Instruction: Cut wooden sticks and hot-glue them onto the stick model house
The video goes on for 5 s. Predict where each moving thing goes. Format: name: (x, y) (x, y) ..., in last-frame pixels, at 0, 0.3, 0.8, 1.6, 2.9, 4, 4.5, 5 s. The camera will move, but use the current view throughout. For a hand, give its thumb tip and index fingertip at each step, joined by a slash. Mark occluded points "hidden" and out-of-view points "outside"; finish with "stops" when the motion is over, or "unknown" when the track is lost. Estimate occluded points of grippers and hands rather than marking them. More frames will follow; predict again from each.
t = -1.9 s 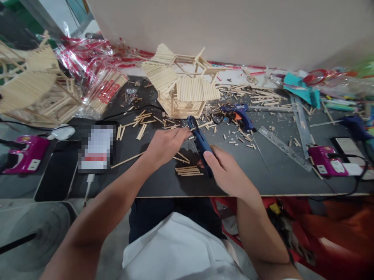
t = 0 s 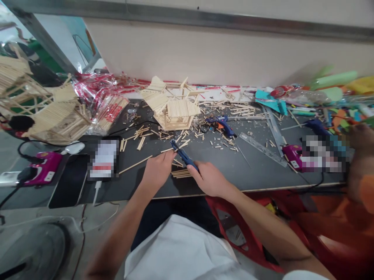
blue cutting pliers: (184, 156) (183, 160) (183, 163) (210, 157) (209, 156) stops
blue hot glue gun: (222, 124) (222, 124) (222, 124) (222, 124) (222, 124) (221, 124) (224, 114) (226, 68)
short wooden stick: (175, 152) (174, 155) (170, 159) hidden (163, 78) (150, 103) (155, 106) hidden
left hand: (174, 155)/(173, 156) (173, 159)/(172, 161) (171, 163)/(170, 162) (167, 149)/(168, 145) (167, 83)/(168, 73) (161, 113)/(159, 98) (164, 113)/(163, 97) (158, 113)/(156, 95)
right hand: (187, 165)/(193, 175) (187, 169)/(192, 177) (189, 174)/(196, 177) (212, 164)/(222, 152) (209, 165)/(221, 150) (216, 118)/(230, 120) (223, 119)/(231, 124) (219, 80)/(226, 71)

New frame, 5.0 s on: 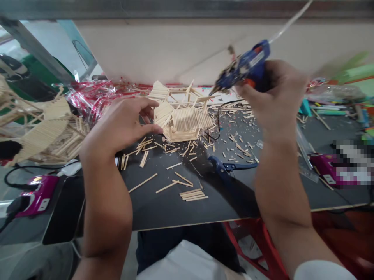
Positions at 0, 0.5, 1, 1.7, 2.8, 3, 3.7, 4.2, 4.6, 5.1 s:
blue hot glue gun: (247, 68) (189, 91) (190, 93) (190, 92) (191, 88) (191, 88) (193, 84) (194, 82) (198, 79) (206, 76)
left hand: (162, 128)/(159, 107) (166, 131)/(162, 111) (169, 132)/(166, 114) (169, 133)/(166, 113) (171, 132)/(168, 114) (172, 132)/(168, 113) (175, 129)/(176, 111) (175, 130)/(178, 113) (179, 128)/(178, 110) (180, 130)/(179, 112)
right hand: (238, 85)/(246, 72) (193, 101)/(191, 88) (192, 103)/(192, 97) (194, 103)/(194, 97) (195, 99)/(195, 91) (196, 97)/(194, 91) (194, 93)/(197, 88) (199, 94)/(195, 85) (201, 93)/(200, 84) (209, 91)/(209, 86)

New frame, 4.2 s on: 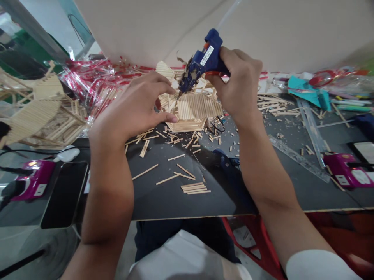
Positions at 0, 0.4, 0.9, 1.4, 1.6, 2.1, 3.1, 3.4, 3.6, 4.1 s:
blue hot glue gun: (205, 60) (209, 56) (218, 54) stops
left hand: (179, 117)/(183, 98) (183, 116)/(183, 95) (185, 118)/(184, 98) (184, 119)/(183, 102) (184, 120)/(183, 103) (180, 120)/(182, 98) (181, 118)/(177, 103) stops
right hand: (208, 76)/(205, 65) (210, 76)/(212, 63) (220, 74)/(221, 66) (222, 72)/(228, 69) (221, 73)/(227, 70) (222, 73)/(227, 70) (221, 74)/(229, 70) (220, 74)/(227, 71) (220, 74)/(227, 71) (219, 74)/(224, 73)

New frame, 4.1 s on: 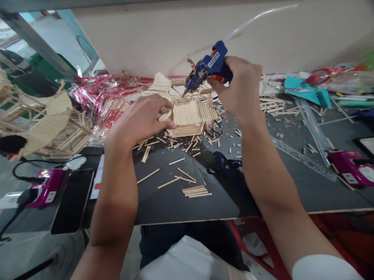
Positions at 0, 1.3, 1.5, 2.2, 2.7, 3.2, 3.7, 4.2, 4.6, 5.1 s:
blue hot glue gun: (211, 65) (211, 65) (212, 65) (229, 59) (254, 104) (237, 120) (240, 120) (242, 121) stops
short wooden stick: (177, 161) (177, 161) (177, 161) (177, 161) (177, 161) (177, 161) (177, 162) (157, 160) (165, 120) (173, 115)
left hand: (179, 123)/(174, 111) (179, 123)/(172, 110) (179, 123)/(172, 110) (180, 126)/(173, 103) (154, 111)/(155, 106) (145, 170)/(146, 177) (173, 162)/(173, 163) (154, 164)/(153, 164) (165, 128)/(161, 122) (173, 124)/(173, 123)
right hand: (212, 82)/(216, 81) (211, 83)/(214, 80) (211, 82)/(215, 79) (221, 75)/(231, 75) (244, 112)/(254, 113) (237, 121)/(244, 116) (240, 116)/(237, 113) (242, 113)/(236, 112) (210, 101)/(204, 100) (180, 116)/(176, 113)

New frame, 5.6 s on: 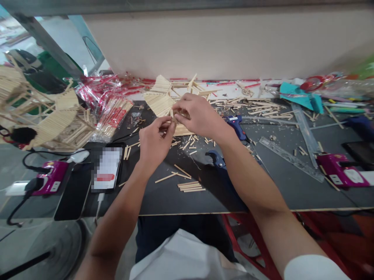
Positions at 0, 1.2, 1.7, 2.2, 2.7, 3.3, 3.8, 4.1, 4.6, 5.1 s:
short wooden stick: (172, 115) (171, 114) (171, 113) (171, 117) (170, 115) (171, 115) (171, 115) (168, 114) (187, 144) (189, 145)
left hand: (175, 125)/(173, 120) (174, 127)/(175, 121) (174, 127)/(174, 120) (177, 126)/(169, 121) (173, 127)/(171, 124) (172, 127)/(173, 124) (173, 127)/(172, 123) (168, 127)/(168, 123) (184, 150)/(184, 147) (187, 150)/(189, 148)
right hand: (176, 115)/(172, 115) (175, 111)/(170, 114) (170, 107)/(169, 106) (170, 107)/(168, 107) (170, 107)/(168, 106) (171, 107)/(168, 107) (172, 106)/(169, 109) (172, 103)/(170, 106) (186, 145)/(183, 147) (190, 146)/(187, 151)

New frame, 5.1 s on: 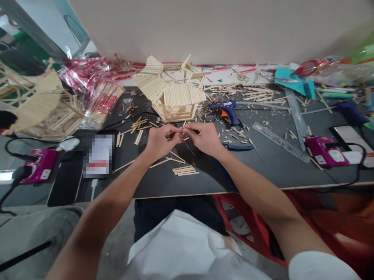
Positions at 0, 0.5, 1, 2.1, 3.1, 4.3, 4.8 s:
blue cutting pliers: (224, 166) (224, 166) (224, 166) (224, 166) (217, 157) (197, 145) (194, 145)
short wooden stick: (181, 130) (180, 131) (179, 131) (177, 130) (180, 129) (184, 138) (183, 137)
right hand: (182, 130)/(180, 136) (182, 131)/(179, 137) (181, 132)/(178, 136) (179, 132)/(177, 129) (217, 169)/(227, 142) (201, 156)/(197, 155) (199, 156)/(195, 155)

